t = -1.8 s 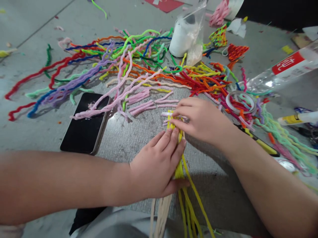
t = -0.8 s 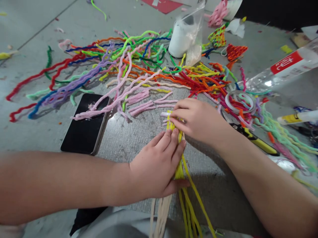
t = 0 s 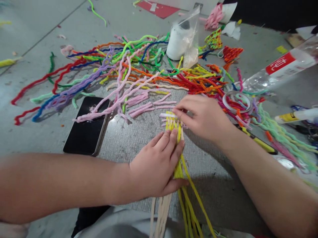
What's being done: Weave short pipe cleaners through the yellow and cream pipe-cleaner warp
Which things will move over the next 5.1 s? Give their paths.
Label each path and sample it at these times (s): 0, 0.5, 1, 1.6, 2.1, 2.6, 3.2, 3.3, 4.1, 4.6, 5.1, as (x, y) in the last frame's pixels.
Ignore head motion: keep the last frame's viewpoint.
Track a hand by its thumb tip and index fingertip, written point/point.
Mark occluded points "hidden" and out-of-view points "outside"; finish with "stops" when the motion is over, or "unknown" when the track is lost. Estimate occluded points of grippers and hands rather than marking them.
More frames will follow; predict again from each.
right hand: (176, 111)/(174, 116) (183, 121)/(182, 123) (183, 120)/(183, 123) (184, 121)/(181, 125) (179, 121)/(178, 126) (175, 119)/(177, 124) (171, 118)/(172, 123) (171, 117)/(172, 123) (168, 116)/(172, 122) (186, 127)/(187, 131) (184, 123)/(185, 129)

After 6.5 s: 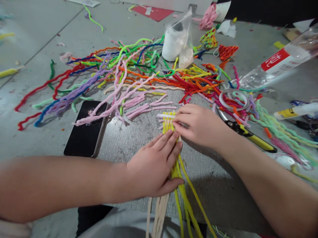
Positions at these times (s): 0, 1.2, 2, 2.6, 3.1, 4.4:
left hand: (184, 181)/(181, 144) (185, 180)/(181, 144) (183, 178)/(179, 144) (183, 176)/(178, 144) (182, 175)/(179, 151) (184, 179)/(180, 145)
right hand: (175, 122)/(175, 127) (169, 122)/(170, 126) (168, 119)/(170, 124) (165, 122)/(167, 126) (163, 130)/(163, 130) (165, 121)/(167, 126)

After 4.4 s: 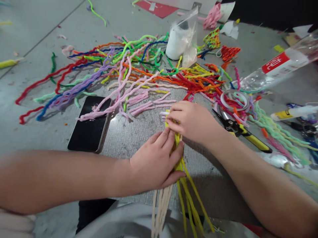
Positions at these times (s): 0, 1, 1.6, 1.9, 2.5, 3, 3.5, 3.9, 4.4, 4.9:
yellow and cream pipe-cleaner weave: (176, 167) (175, 158) (174, 164) (172, 161) (174, 166) (176, 164) (173, 159) (172, 162) (172, 163) (174, 166)
left hand: (185, 174)/(182, 142) (185, 170)/(176, 130) (172, 154)/(173, 149) (163, 145)/(164, 144) (169, 158)/(169, 157) (163, 142)/(164, 143) (158, 144)/(163, 145) (160, 165)/(162, 162) (158, 169)/(158, 167) (168, 159)/(168, 161)
right hand: (168, 119)/(169, 124) (184, 124)/(182, 127) (182, 130)/(186, 128) (181, 135)/(181, 132) (181, 145)/(185, 148) (184, 152)/(182, 147) (177, 149)/(183, 146) (180, 149)/(179, 150) (182, 158)/(180, 161) (188, 158)/(183, 160)

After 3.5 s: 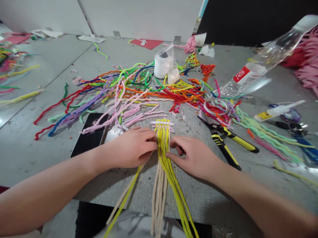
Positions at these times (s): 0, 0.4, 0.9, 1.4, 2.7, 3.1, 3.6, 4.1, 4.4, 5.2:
yellow and cream pipe-cleaner weave: (163, 164) (163, 167) (163, 168) (163, 169) (161, 170) (161, 169) (161, 170) (164, 170) (164, 170) (161, 169)
left hand: (149, 150)/(154, 152) (151, 170)/(153, 167) (149, 174)/(149, 172) (156, 163)/(157, 165) (154, 155)/(157, 154) (153, 156)/(157, 155) (153, 157)/(156, 159) (159, 160)/(159, 159) (164, 178)/(156, 166) (163, 169)/(160, 158)
right hand: (168, 155)/(173, 151) (170, 154)/(170, 156) (173, 163)/(172, 166) (176, 162)/(173, 164) (170, 154)/(162, 154) (171, 154)/(162, 154) (169, 150)/(167, 151) (173, 157)/(169, 157) (187, 191)/(177, 162) (166, 158)/(163, 155)

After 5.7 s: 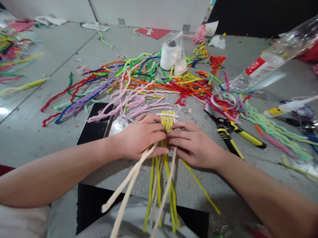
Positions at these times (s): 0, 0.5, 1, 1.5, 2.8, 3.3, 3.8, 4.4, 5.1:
yellow and cream pipe-cleaner weave: (163, 159) (160, 158) (159, 157) (157, 157) (164, 161) (167, 161) (167, 162) (170, 165) (172, 166)
left hand: (168, 151)/(163, 142) (161, 141)/(163, 141) (161, 141)/(163, 141) (162, 139)/(159, 139) (166, 149)/(166, 145) (163, 151)/(163, 148) (167, 156)/(168, 152) (172, 147)/(170, 147) (184, 174)/(174, 153)
right hand: (173, 146)/(166, 144) (171, 147)/(165, 144) (171, 143)/(165, 142) (166, 142)/(166, 144) (171, 142)/(167, 142) (170, 145)/(171, 146) (178, 137)/(178, 143) (175, 146)/(175, 147) (174, 146)/(174, 148)

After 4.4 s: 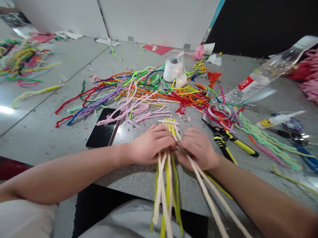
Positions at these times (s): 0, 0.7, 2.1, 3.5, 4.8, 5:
left hand: (172, 151)/(171, 150) (183, 175)/(174, 156) (178, 177)/(192, 153) (177, 159)/(180, 149) (178, 185)/(175, 179) (176, 181)/(176, 171)

